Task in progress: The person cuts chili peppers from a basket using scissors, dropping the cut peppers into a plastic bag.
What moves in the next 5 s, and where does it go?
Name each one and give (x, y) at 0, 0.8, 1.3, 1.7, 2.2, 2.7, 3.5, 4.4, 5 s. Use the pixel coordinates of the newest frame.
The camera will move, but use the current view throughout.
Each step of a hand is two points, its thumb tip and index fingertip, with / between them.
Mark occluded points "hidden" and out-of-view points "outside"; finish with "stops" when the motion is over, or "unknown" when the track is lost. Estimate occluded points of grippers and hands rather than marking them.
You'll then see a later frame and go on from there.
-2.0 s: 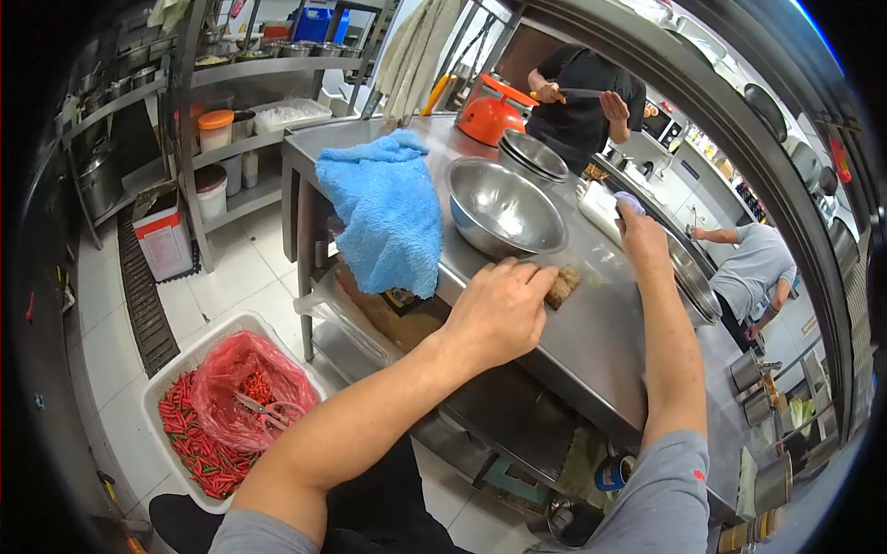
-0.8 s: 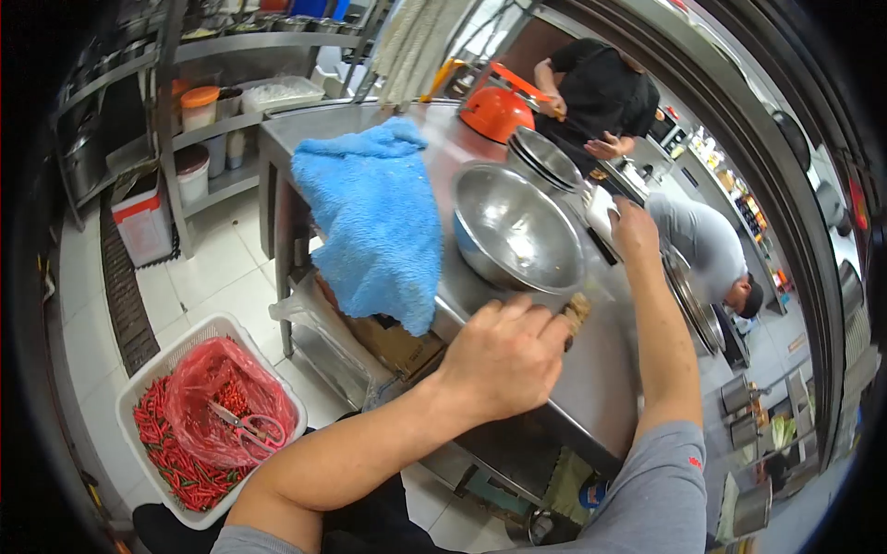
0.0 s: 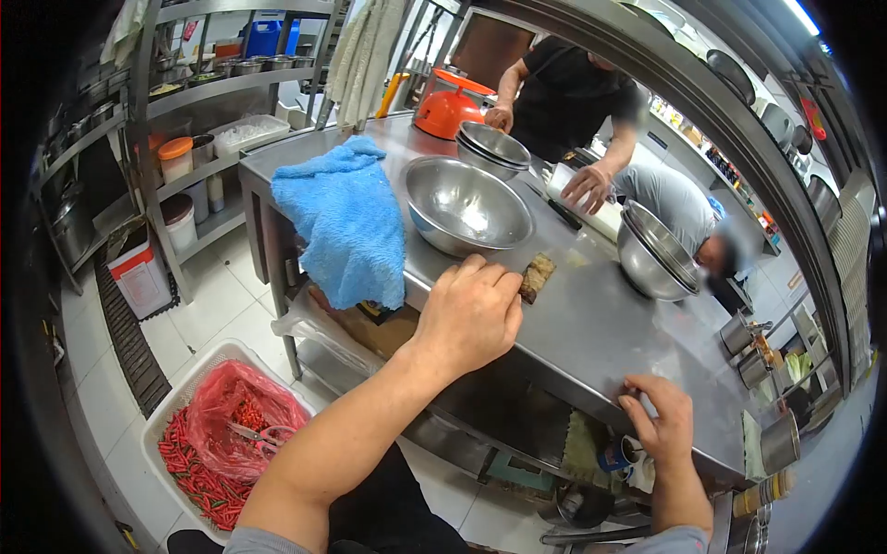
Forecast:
left hand: (511, 298)/(513, 283) (249, 420)/(252, 411) (182, 409)/(185, 401) (180, 427)/(182, 415) (198, 457)/(198, 437) (202, 459)/(202, 437) (167, 449)/(165, 424) (159, 427)/(159, 420) (175, 424)/(178, 423)
right hand: (626, 400)/(634, 383) (630, 394)/(633, 390) (606, 379)/(609, 378) (598, 375)/(599, 374) (598, 374)/(598, 374) (598, 371)/(597, 372) (570, 392)/(582, 377) (556, 401)/(570, 382) (564, 403)/(577, 384)

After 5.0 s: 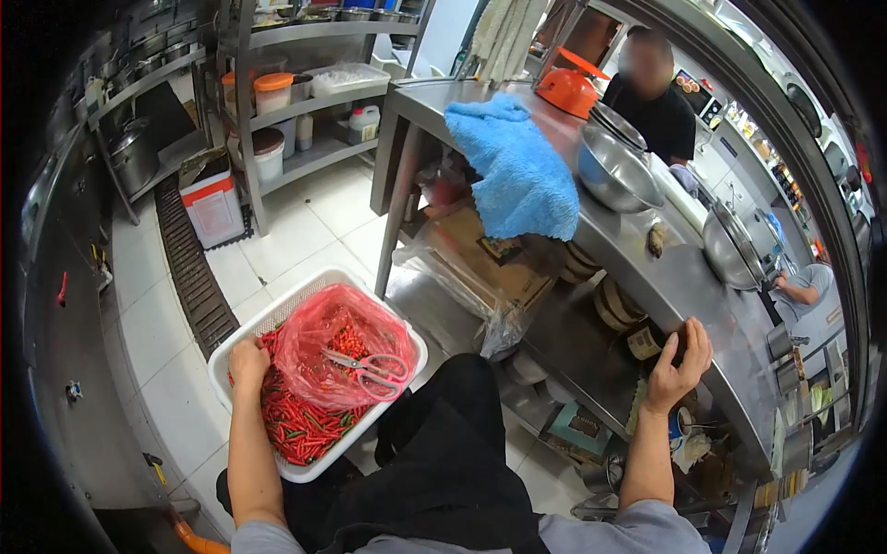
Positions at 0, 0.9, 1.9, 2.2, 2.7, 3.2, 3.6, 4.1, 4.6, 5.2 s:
pink-handled scissors: (362, 367) (362, 367) (398, 355) (395, 366) (381, 392) (370, 389) (377, 392) (376, 386) (373, 386) (376, 393)
red chili pepper: hidden hidden hidden (310, 342) (332, 347) (337, 365) stops
left hand: (259, 348)/(260, 347) (274, 338)/(268, 333) (305, 355)/(301, 350) (317, 342)/(315, 338) (327, 353)/(328, 349) (336, 370)/(336, 368) stops
right hand: (679, 338)/(692, 322) (423, 370)/(422, 356) (408, 376)/(403, 354) (386, 378)/(390, 362) (370, 403)/(371, 385) (362, 398)/(363, 393) stops

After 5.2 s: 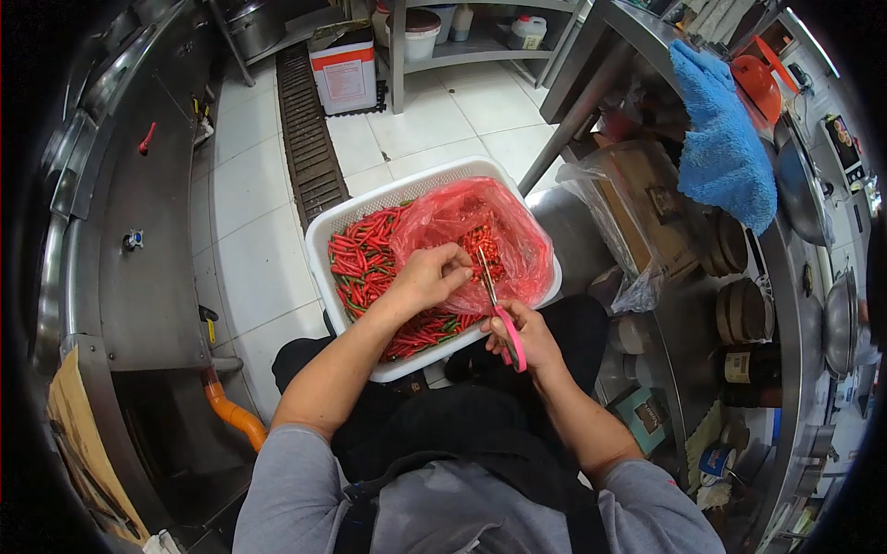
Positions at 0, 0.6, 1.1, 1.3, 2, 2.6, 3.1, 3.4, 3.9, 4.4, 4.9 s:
pink-handled scissors: (499, 310) (501, 315) (499, 310) (501, 314) (499, 308) (517, 321) (527, 331) (522, 325) (493, 320) stops
red chili pepper: hidden hidden hidden hidden hidden hidden hidden (390, 218) (460, 255) (460, 277) (476, 283)
left hand: (466, 273)/(463, 264) (463, 268)/(459, 259) (471, 279)/(468, 270) (475, 284)/(472, 276) (473, 279)/(471, 273) (373, 214)/(375, 207) (377, 221)/(375, 217) (386, 226)/(383, 222) (454, 260)/(451, 250) (454, 283)/(452, 275) (471, 290)/(468, 283)
right hand: (490, 316)/(490, 306) (495, 324)/(492, 316) (491, 316)/(490, 311) (494, 321)/(492, 318) (489, 318)/(489, 312) (512, 333)/(509, 321) (521, 344)/(519, 332) (516, 340)/(514, 327) (483, 338)/(487, 310) (479, 329)/(482, 317) (484, 324)/(486, 309)

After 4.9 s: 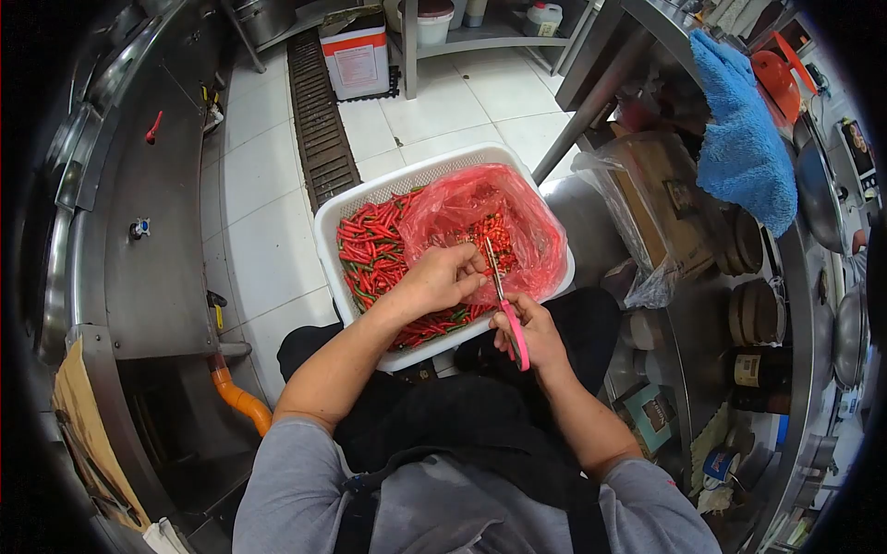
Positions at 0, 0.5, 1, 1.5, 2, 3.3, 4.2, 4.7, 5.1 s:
red chili pepper: hidden hidden hidden hidden hidden (463, 237) (482, 273) (475, 262) (482, 276)
left hand: (481, 280)/(478, 273) (483, 270)/(477, 266) (475, 265)/(471, 258) (480, 274)/(477, 268) (398, 206)/(398, 198) (456, 234)/(454, 232) (475, 276)/(472, 275) (464, 265)/(463, 260) (476, 279)/(474, 277)
right hand: (494, 316)/(495, 300) (495, 324)/(498, 307) (503, 325)/(502, 316) (488, 318)/(489, 309) (509, 312)/(507, 308) (489, 336)/(487, 310) (491, 315)/(489, 301) (498, 326)/(495, 317) (491, 319)/(489, 308)

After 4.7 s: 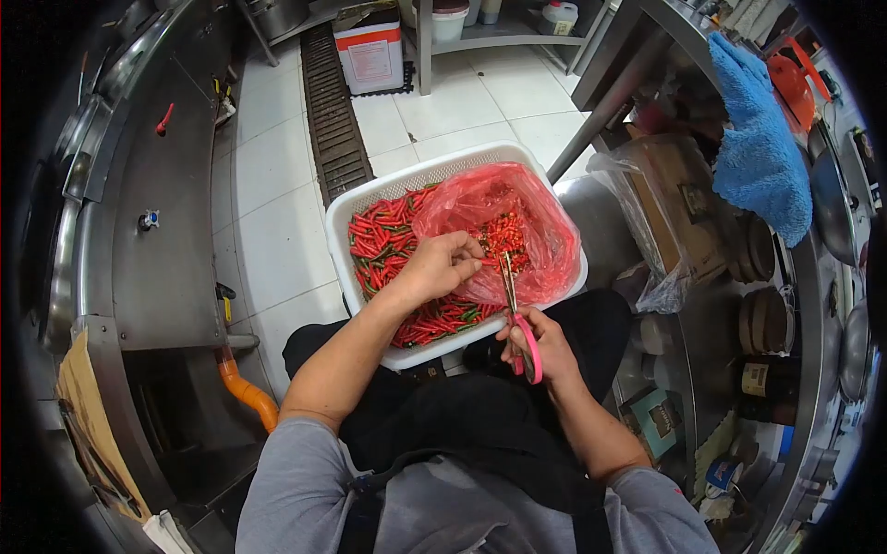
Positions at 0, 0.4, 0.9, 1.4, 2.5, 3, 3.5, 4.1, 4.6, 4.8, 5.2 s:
red chili pepper: (488, 262) (495, 276) (499, 279) hidden hidden hidden hidden hidden hidden hidden hidden
red chili pepper: hidden hidden hidden hidden (445, 229) (484, 267) (494, 274) (496, 278) (499, 277) (494, 272) hidden
left hand: (476, 264)/(476, 260) (488, 279)/(486, 277) (494, 282)/(491, 277) (471, 251)/(476, 238) (432, 232)/(430, 227) (473, 270)/(472, 266) (484, 277)/(482, 272) (490, 279)/(488, 277) (493, 279)/(491, 273) (489, 274)/(487, 268) (405, 198)/(405, 191)

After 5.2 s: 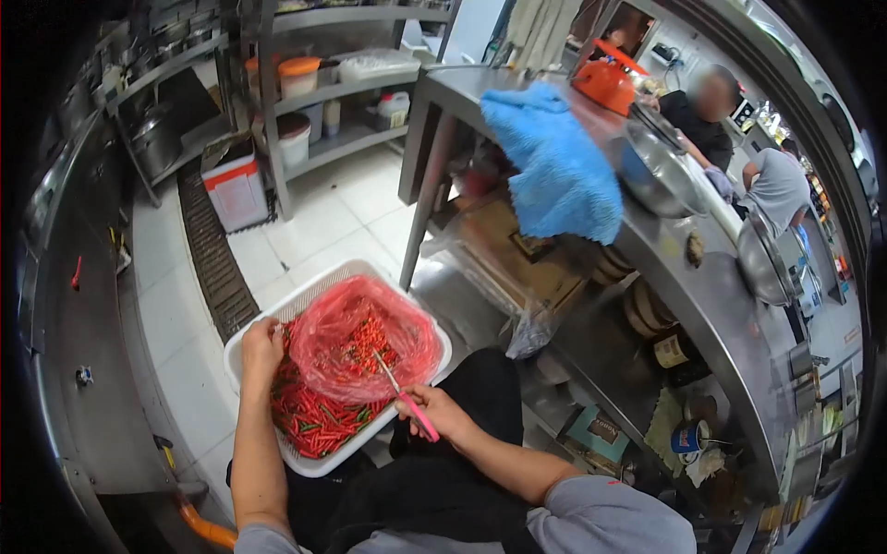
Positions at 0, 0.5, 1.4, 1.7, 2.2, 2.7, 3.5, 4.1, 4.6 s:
pink-handled scissors: (401, 395) (414, 400) (435, 417) (441, 427) (458, 430) (452, 432) (479, 438) (456, 428) (464, 427)
left hand: (278, 331)/(277, 324) (293, 345)/(292, 338) (276, 385)/(274, 376) (277, 383)/(276, 374) (285, 378)/(283, 371) (285, 388)/(283, 375) (563, 241)/(574, 181) (297, 379)/(292, 371) (294, 383)/(291, 375)
right hand: (397, 405)/(395, 398) (410, 408)/(407, 402) (433, 429)/(425, 422) (441, 436)/(431, 427) (457, 442)/(446, 434) (451, 445)/(440, 437) (479, 447)/(468, 443) (455, 442)/(446, 431) (466, 442)/(456, 432)

